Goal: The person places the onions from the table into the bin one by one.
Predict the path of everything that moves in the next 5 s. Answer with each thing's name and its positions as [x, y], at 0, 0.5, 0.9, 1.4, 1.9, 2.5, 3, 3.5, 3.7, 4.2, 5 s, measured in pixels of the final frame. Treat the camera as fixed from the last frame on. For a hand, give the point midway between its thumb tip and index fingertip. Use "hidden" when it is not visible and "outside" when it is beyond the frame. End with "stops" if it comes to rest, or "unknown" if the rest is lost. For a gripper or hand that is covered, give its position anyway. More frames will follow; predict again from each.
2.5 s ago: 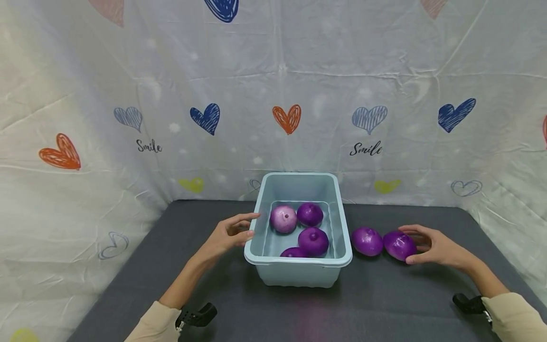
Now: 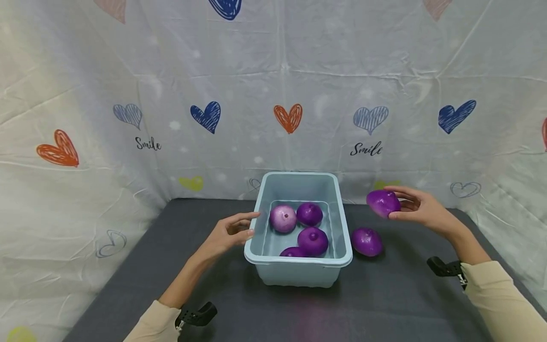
purple onion: [383, 202] [374, 197] [363, 193] [342, 187] [323, 189] [279, 234] stops
right hand: [367, 201] [358, 196] [347, 191] [327, 187] [309, 188] [313, 190] [331, 195] [350, 208] [351, 218] [352, 230] [346, 237]

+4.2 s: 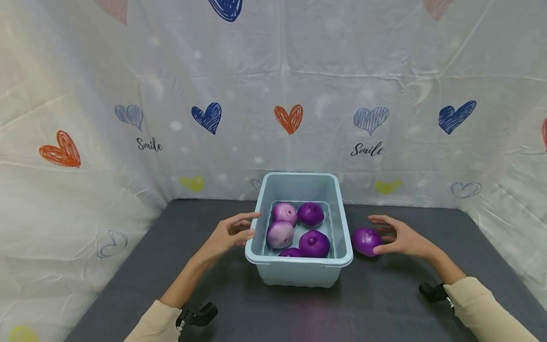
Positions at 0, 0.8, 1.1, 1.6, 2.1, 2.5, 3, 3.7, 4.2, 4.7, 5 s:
purple onion: [367, 241] [367, 242] [368, 241] [375, 234] [386, 224] [388, 215] [383, 207] [370, 196] [357, 189] [338, 188] [330, 189]
right hand: [352, 230] [347, 237] [348, 238] [356, 230] [369, 219] [370, 212] [365, 203] [352, 193] [340, 187] [322, 187] [314, 187]

